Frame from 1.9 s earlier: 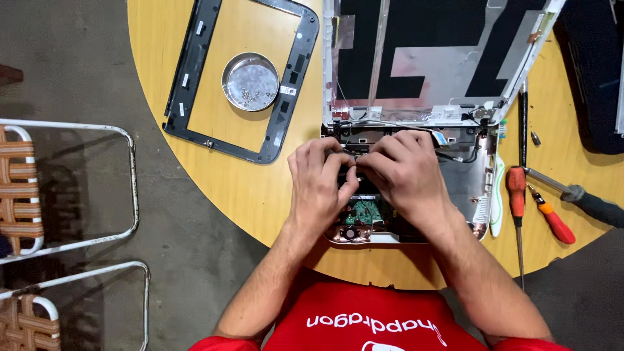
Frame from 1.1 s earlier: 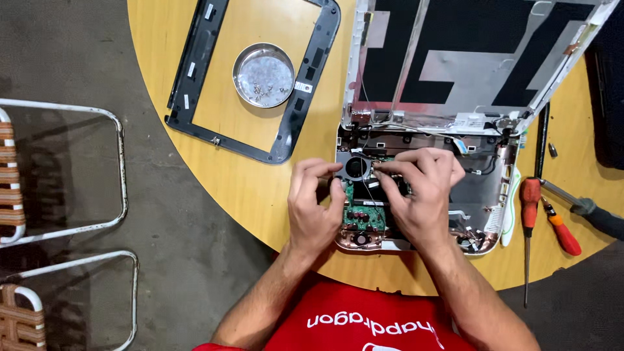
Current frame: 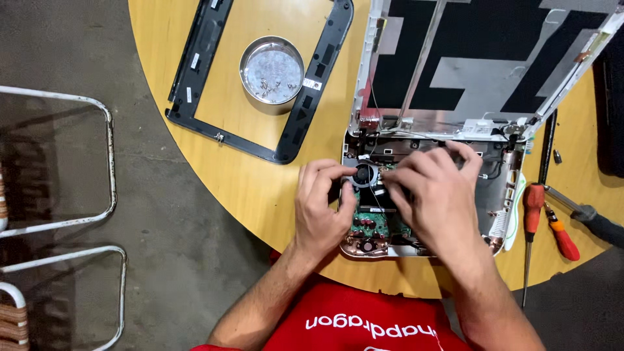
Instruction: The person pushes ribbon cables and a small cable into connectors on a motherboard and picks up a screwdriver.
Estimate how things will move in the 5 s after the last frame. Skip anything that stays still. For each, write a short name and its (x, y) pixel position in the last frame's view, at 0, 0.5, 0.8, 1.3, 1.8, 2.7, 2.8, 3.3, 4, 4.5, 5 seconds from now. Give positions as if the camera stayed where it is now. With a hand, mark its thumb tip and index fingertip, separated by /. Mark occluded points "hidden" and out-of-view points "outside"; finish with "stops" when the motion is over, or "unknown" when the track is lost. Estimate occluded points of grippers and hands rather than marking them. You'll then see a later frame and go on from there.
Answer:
left hand: (347, 183)/(353, 173) (346, 180)/(358, 169) (348, 181)/(358, 169) (378, 179)/(370, 172) (371, 175)/(372, 170) (372, 173)/(376, 168) (372, 173)/(376, 168) (369, 173)/(379, 171) (364, 180)/(375, 175) (353, 177)/(368, 170) (354, 178)/(368, 171)
right hand: (390, 183)/(386, 183) (385, 191)/(381, 180) (387, 194)/(383, 178) (391, 197)/(386, 186) (387, 193)/(385, 184) (396, 174)/(394, 174) (396, 174)/(393, 176) (395, 175)/(393, 177) (394, 188)/(391, 181) stops

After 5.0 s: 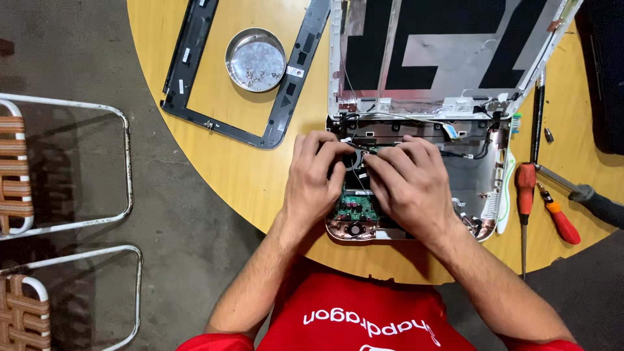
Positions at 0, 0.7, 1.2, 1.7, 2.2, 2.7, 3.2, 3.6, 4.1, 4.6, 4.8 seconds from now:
left hand: (338, 160)/(350, 152) (341, 160)/(353, 155) (353, 163)/(359, 159) (343, 156)/(364, 152) (346, 157)/(364, 151) (359, 155)/(360, 150) (361, 154)/(359, 151) (362, 154)/(364, 146) (371, 158)/(380, 148) (368, 159)/(369, 150) (365, 159)/(367, 151)
right hand: (370, 164)/(367, 157) (372, 164)/(368, 159) (376, 161)/(373, 156) (379, 162)/(374, 158) (379, 162)/(375, 159) (389, 172)/(385, 169) (399, 171)/(398, 170) (415, 147)/(404, 137) (432, 163)/(420, 163) (412, 158)/(409, 155) (405, 162)/(405, 157)

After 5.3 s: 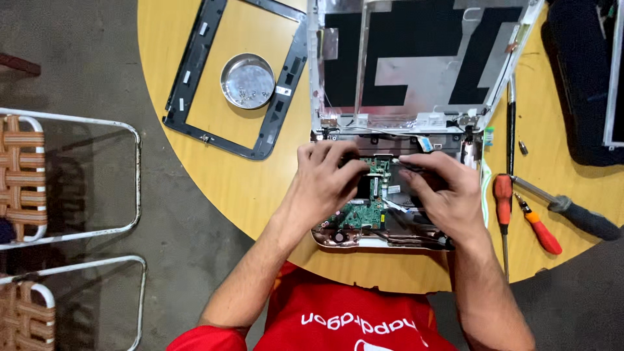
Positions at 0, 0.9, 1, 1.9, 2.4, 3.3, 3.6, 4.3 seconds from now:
black cable with white connector: (400, 162) (391, 176) (389, 177) (387, 177) (386, 178) (387, 177) (390, 178) (392, 180)
left hand: (356, 175)/(364, 164) (361, 173)/(353, 154) (374, 185)/(361, 167) (368, 170)/(366, 165) (363, 159)/(360, 155) (363, 166)/(359, 163) stops
right hand: (394, 173)/(394, 156) (390, 176)/(386, 169) (386, 177)/(382, 170) (391, 172)/(387, 170) (385, 172)/(382, 169) stops

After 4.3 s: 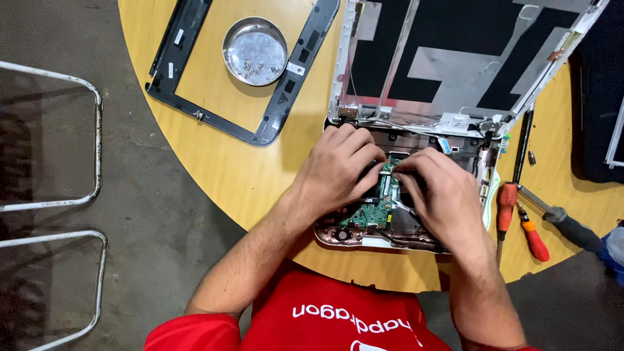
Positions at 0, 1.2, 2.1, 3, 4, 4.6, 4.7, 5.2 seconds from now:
black cable with white connector: (395, 175) (447, 174) stops
left hand: (381, 163)/(377, 159) (379, 184)/(378, 177) (380, 172)/(391, 168) (363, 170)/(362, 167) (378, 167)/(377, 172) (338, 195)/(361, 182) (332, 197)/(358, 186) (338, 189)/(369, 177)
right hand: (401, 173)/(395, 170) (414, 185)/(422, 187) (394, 188)/(399, 171) (416, 224)/(417, 211) (380, 199)/(372, 191) (371, 186)/(366, 183) (369, 186)/(365, 184) (366, 187)/(366, 187)

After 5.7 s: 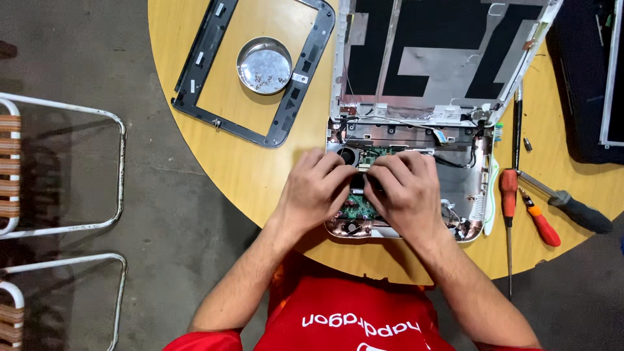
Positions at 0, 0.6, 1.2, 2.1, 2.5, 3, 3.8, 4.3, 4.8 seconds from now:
thin gray antenna wire: hidden hidden hidden hidden (347, 183) (366, 183) (401, 181) (459, 210) (443, 202)
small fan cable with white plug: (362, 170) (361, 170) (359, 169) (360, 164) (362, 162) (372, 155) stops
left hand: (348, 179)/(353, 172) (349, 183)/(354, 176) (348, 184)/(354, 181) (346, 184)/(347, 184) (337, 183)/(342, 174) (339, 186)/(345, 176) (373, 165)/(374, 161) (481, 208)/(496, 207) (480, 203)/(476, 204)
right hand: (369, 172)/(371, 174) (373, 166)/(369, 171) (363, 163)/(364, 164) (365, 164)/(365, 165) (367, 164)/(368, 166) (367, 175)/(366, 173) (467, 214)/(468, 200) (482, 216)/(501, 211) (462, 214)/(480, 200)

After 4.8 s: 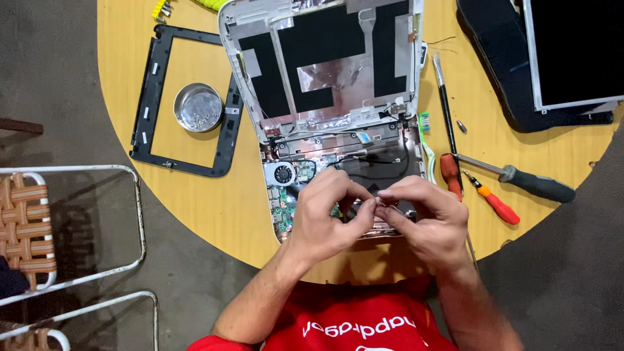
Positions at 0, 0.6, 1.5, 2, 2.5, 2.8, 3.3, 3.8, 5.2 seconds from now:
long red-handled screwdriver: (455, 193) (455, 193) (455, 193) (455, 197) (421, 224) (409, 222) (425, 223) (435, 228) (379, 237)
thin gray antenna wire: (377, 200) (366, 196) (314, 192) stops
left hand: (378, 199)/(374, 201) (357, 192)/(352, 200) (356, 247)/(353, 241) (352, 240)/(349, 229) (264, 206)/(270, 202) stops
right hand: (375, 211)/(383, 195) (360, 202)/(364, 192) (456, 215)/(457, 207) (458, 222)/(466, 220) (389, 231)/(377, 241) (378, 223)/(375, 227) (397, 223)/(393, 227) (404, 228)/(402, 231) (348, 233)/(348, 236)

